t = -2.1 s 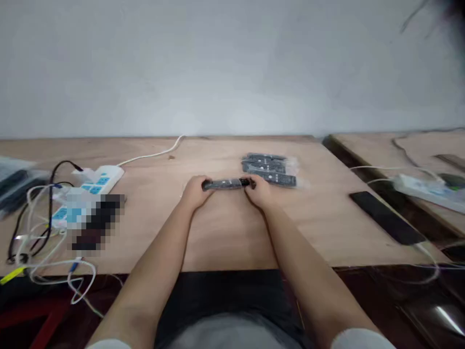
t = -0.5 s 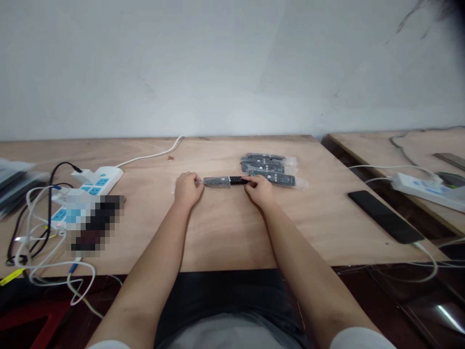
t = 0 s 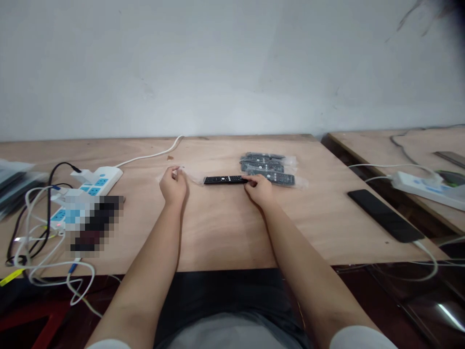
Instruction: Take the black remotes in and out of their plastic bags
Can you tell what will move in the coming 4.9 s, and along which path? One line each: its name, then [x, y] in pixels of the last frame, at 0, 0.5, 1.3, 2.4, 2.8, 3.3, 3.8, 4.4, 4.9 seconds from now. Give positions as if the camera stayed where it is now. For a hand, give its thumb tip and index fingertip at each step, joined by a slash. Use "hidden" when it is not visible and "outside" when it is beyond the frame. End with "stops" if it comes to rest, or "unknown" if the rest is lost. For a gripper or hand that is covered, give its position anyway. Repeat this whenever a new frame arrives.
black remote control: [226, 180] [225, 180] [214, 180] stops
clear plastic bag: [180, 175] [162, 171] [158, 173] stops
black remote control: [274, 177] [274, 177] [274, 177] [272, 176] [272, 176] [266, 175] [228, 179] [220, 171] [216, 173]
clear plastic bag: [280, 178] [280, 178] [280, 178] [279, 177] [279, 177] [271, 176] [236, 176] [226, 169] [221, 171]
left hand: [179, 170]/[180, 168] [187, 170]/[166, 154] [206, 182]/[203, 174] [206, 186]/[203, 176] [206, 186]/[203, 177] [208, 183]/[203, 175] [219, 180]/[216, 192] [204, 168]/[206, 183] [195, 167]/[195, 180]
right hand: [249, 184]/[242, 177] [248, 184]/[241, 177] [237, 187]/[232, 178] [258, 181]/[256, 170] [262, 179]/[259, 169] [260, 178]/[253, 169] [232, 185]/[219, 176] [245, 175]/[247, 165] [249, 169]/[248, 173]

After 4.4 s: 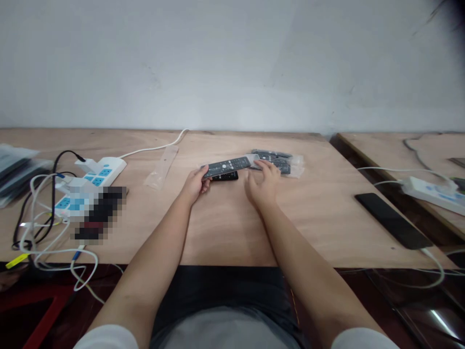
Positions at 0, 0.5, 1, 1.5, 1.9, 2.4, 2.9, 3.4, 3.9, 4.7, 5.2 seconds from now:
clear plastic bag: [232, 165] [227, 167] [227, 168] [227, 170] [228, 168] [225, 171] [225, 171] [227, 171] [226, 173] [224, 169] [221, 166]
left hand: [209, 163]/[210, 178] [200, 162]/[200, 175] [200, 161]/[200, 174] [200, 161]/[199, 173] [201, 161]/[201, 174] [197, 159]/[200, 179] [198, 162]/[207, 179] [200, 161]/[207, 178] [199, 161]/[204, 179] [191, 159]/[198, 175] [208, 160]/[214, 170]
right hand: [251, 172]/[253, 162] [256, 167]/[254, 170] [251, 170]/[247, 168] [246, 174]/[249, 177] [247, 173]/[247, 168] [247, 176]/[246, 174] [250, 172]/[248, 174] [250, 172]/[248, 174] [251, 171]/[247, 175] [256, 165]/[250, 172] [254, 165]/[248, 171]

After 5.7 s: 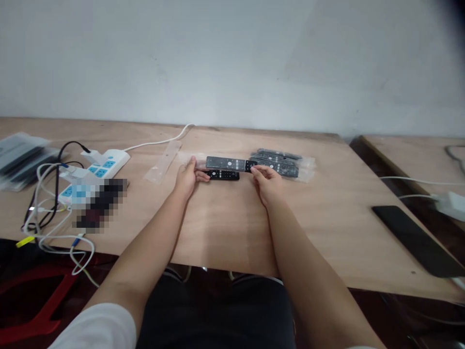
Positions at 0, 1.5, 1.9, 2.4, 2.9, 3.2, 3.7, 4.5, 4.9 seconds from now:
black remote control: [219, 175] [219, 175] [219, 175] [219, 175] [219, 175] [219, 175] [216, 162] [213, 158] [213, 158]
black remote control: [232, 165] [223, 178] [223, 178] [223, 177] [223, 179] [221, 175] [220, 172] [216, 168] [217, 168]
clear plastic bag: [214, 162] [175, 156] [174, 158] stops
left hand: [194, 153]/[203, 162] [188, 153]/[188, 154] [191, 154]/[191, 158] [216, 177]/[209, 165] [217, 188]/[216, 170] [216, 183]/[215, 171] [214, 180]/[214, 167] [209, 174]/[208, 163] [210, 174]/[209, 164]
right hand: [252, 168]/[253, 168] [242, 174]/[243, 173] [241, 174]/[242, 173] [240, 174]/[242, 173] [237, 177]/[244, 175] [240, 175]/[243, 176] [242, 175]/[243, 175] [265, 173]/[272, 161] [268, 172]/[271, 164]

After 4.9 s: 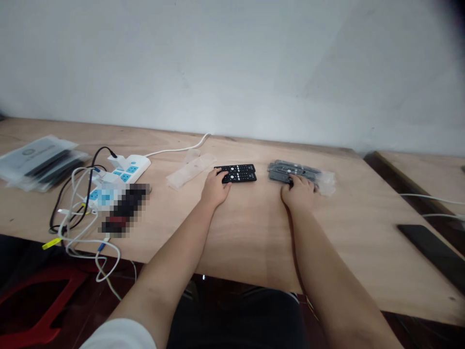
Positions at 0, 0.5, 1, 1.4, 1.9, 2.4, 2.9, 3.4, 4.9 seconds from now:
black remote control: [293, 179] [291, 181] [279, 175] [258, 174] [248, 174] [241, 174] [242, 174] [242, 177] [249, 175]
clear plastic bag: [300, 181] [298, 184] [285, 178] [266, 174] [255, 172] [247, 175] stops
left hand: [230, 183]/[229, 173] [226, 175]/[226, 175] [238, 176]/[234, 181] [237, 171]/[236, 183] [230, 168]/[227, 177] [220, 163]/[219, 175] [219, 163]/[220, 175] [220, 163]/[223, 170] [227, 166]/[229, 178]
right hand: [288, 184]/[290, 175] [288, 182]/[288, 176] [278, 177]/[275, 169] [261, 181]/[254, 174] [268, 177]/[271, 166] [276, 173]/[279, 173] [272, 175]/[265, 176] [266, 179]/[260, 181] [274, 175]/[273, 176]

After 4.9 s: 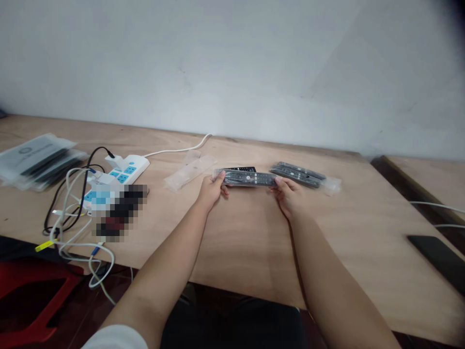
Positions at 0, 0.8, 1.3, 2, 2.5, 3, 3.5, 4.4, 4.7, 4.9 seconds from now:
black remote control: [249, 178] [254, 179] [257, 177] [260, 177] [246, 188] [241, 190] [242, 188] [240, 181] stops
clear plastic bag: [244, 178] [247, 177] [240, 175] [218, 168] [194, 160] stops
left hand: [227, 168]/[229, 181] [236, 175]/[232, 179] [232, 172]/[227, 176] [209, 163]/[215, 167] [212, 163]/[210, 158] [232, 178]/[230, 171] [239, 194]/[238, 184] [229, 184]/[232, 177] [230, 186]/[230, 177] [230, 186]/[226, 170]
right hand: [276, 179]/[274, 180] [279, 180]/[282, 179] [278, 179]/[281, 179] [277, 179]/[280, 179] [266, 183]/[268, 182] [253, 194]/[256, 184] [253, 192]/[255, 184] [259, 189]/[256, 181] [260, 190]/[258, 179] [260, 190]/[261, 178]

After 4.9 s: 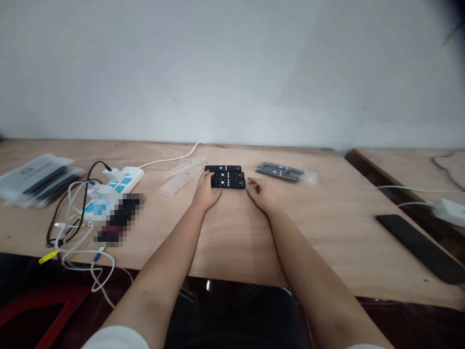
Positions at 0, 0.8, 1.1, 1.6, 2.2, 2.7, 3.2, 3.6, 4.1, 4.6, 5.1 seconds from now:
black remote in plastic bag: [278, 174] [278, 174] [278, 174] [278, 174] [279, 172] [279, 174] [273, 186] [236, 199] [231, 200] [232, 195] [230, 195]
left hand: [220, 188]/[215, 173] [218, 205]/[214, 187] [217, 204]/[212, 191] [217, 204]/[213, 193] [217, 204]/[212, 193] [216, 204]/[212, 193] [216, 204]/[213, 194] [214, 202]/[212, 183] [212, 201]/[214, 195] [211, 202]/[212, 193] [207, 200]/[210, 199]
right hand: [247, 188]/[247, 178] [261, 207]/[258, 194] [261, 206]/[259, 194] [263, 198]/[266, 186] [268, 180]/[278, 170] [272, 180]/[283, 172] [272, 188]/[272, 181] [242, 202]/[237, 192] [241, 202]/[243, 191] [248, 196]/[268, 185] [249, 196]/[257, 195]

